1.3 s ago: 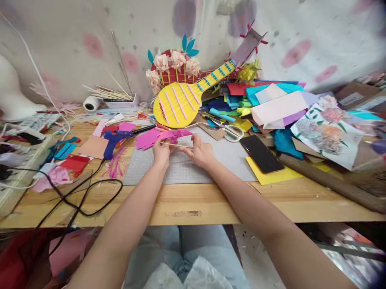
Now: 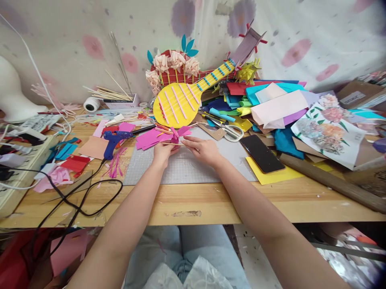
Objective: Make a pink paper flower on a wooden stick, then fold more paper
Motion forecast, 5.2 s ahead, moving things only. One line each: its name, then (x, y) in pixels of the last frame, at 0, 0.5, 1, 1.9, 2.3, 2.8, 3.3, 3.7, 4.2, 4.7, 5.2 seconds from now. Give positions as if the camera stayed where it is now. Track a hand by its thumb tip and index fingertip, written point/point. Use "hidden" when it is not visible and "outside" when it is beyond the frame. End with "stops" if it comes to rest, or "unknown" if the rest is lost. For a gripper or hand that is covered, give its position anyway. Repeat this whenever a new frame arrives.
pink paper flower: (177, 135) (183, 139) (184, 138) (180, 144) (180, 144) (182, 141) (182, 140) (178, 139) (172, 138) (168, 135) (168, 136)
wooden stick: (179, 144) (190, 143) (192, 144) (191, 141) (191, 146) (191, 153) (188, 150) (185, 149) stops
left hand: (178, 141)/(176, 141) (175, 144)/(176, 138) (176, 143)/(175, 137) (179, 142)/(177, 138) (178, 143)/(176, 138) (182, 144)/(181, 140) (180, 143)/(178, 142) (180, 140)/(174, 139) (173, 137)/(170, 138) stops
right hand: (189, 146)/(181, 141) (193, 146)/(186, 143) (193, 147)/(188, 145) (189, 143)/(188, 139) (187, 149)/(185, 139) (186, 141)/(189, 144) (186, 140)/(187, 142) (184, 138)/(185, 141) (185, 152)/(190, 148) (187, 150)/(188, 151) (188, 147)/(189, 153)

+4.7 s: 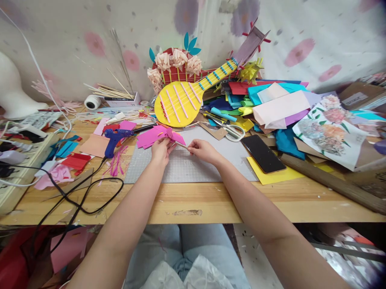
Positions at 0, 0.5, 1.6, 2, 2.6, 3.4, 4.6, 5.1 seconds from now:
pink paper flower: (169, 134) (169, 135) (174, 138) (172, 138) (171, 138) (172, 140) (175, 142) (176, 145)
left hand: (171, 137)/(169, 136) (173, 139)/(171, 137) (173, 142)/(168, 136) (171, 142)/(167, 136) (171, 142)/(163, 135) (172, 143)/(167, 135) (172, 143)/(174, 141) (175, 143)/(176, 143)

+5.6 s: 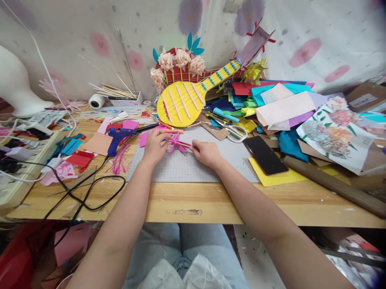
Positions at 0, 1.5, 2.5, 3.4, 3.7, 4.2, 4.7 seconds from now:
left hand: (171, 142)/(173, 139) (171, 143)/(172, 145) (141, 128)/(142, 126) (175, 142)/(169, 141) (175, 144)/(173, 145) (171, 143)/(172, 143) (170, 144)/(171, 144)

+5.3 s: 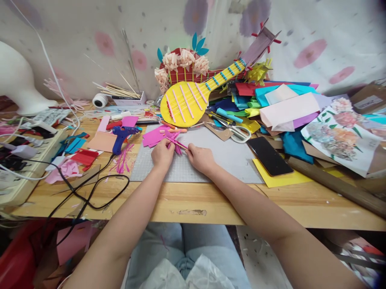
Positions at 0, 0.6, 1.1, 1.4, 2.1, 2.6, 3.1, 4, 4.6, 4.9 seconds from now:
pink paper flower: (174, 141) (169, 135) (184, 141) (188, 139) (188, 141) (188, 141) (185, 141) (182, 140) (186, 140) (186, 140)
wooden stick: (183, 147) (191, 141) (190, 133) (195, 132) (197, 140) (196, 139) (193, 141) (191, 144) (194, 146) (193, 146)
left hand: (172, 143)/(172, 144) (164, 140)/(166, 139) (178, 143)/(179, 137) (185, 146)/(182, 137) (191, 153)/(187, 141) (191, 154)/(187, 139) (183, 147)/(182, 136) (181, 144)/(174, 135) (186, 149)/(184, 137) (186, 149)/(184, 136)
right hand: (187, 151)/(188, 151) (199, 147)/(201, 148) (190, 147)/(192, 143) (194, 145)/(196, 142) (190, 147)/(193, 144) (190, 147)/(192, 144) (191, 148)/(190, 144) (189, 144)/(185, 142) (191, 146)/(186, 143) (188, 151)/(185, 144)

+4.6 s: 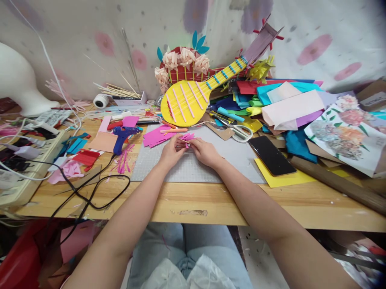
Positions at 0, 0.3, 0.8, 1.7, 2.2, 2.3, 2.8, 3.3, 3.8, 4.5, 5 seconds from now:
wooden stick: (194, 145) (194, 145) (193, 144) (193, 144) (194, 144) (194, 144) (193, 145) (193, 145) (192, 145) (192, 145) (225, 148)
left hand: (186, 148)/(184, 136) (186, 149)/(184, 136) (186, 149)/(184, 134) (183, 148)/(184, 134) (185, 147)/(184, 134) (185, 147)/(185, 133) (183, 146)/(183, 133) (184, 146)/(183, 134) (181, 147)/(181, 134) (175, 144)/(173, 136) (187, 144)/(183, 137)
right hand: (191, 146)/(186, 143) (189, 151)/(186, 144) (191, 147)/(188, 145) (192, 146)/(188, 144) (191, 146)/(187, 144) (191, 146)/(187, 144) (191, 147)/(187, 144) (192, 147)/(189, 145) (191, 147)/(186, 145) (191, 147)/(187, 143) (196, 141)/(197, 144)

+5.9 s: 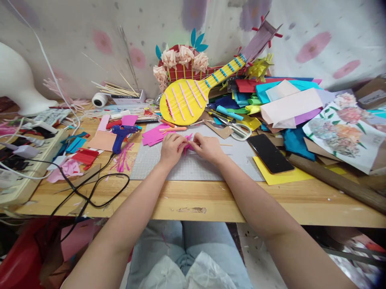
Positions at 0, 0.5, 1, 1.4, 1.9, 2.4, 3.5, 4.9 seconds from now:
pink paper flower: (188, 143) (188, 145) (186, 143) (186, 137) (186, 135) (185, 138) (181, 132) (183, 126)
left hand: (186, 142)/(187, 143) (187, 143)/(186, 143) (187, 143)/(185, 145) (188, 146)/(187, 143) (186, 145)/(185, 143) (187, 144)/(186, 144) (180, 134)/(181, 136) (184, 130)/(182, 134)
right hand: (188, 142)/(193, 143) (191, 144)/(190, 140) (189, 145)/(189, 145) (190, 145)/(190, 145) (191, 147)/(189, 145) (189, 146)/(189, 146) (189, 140)/(192, 130) (184, 134)/(187, 130)

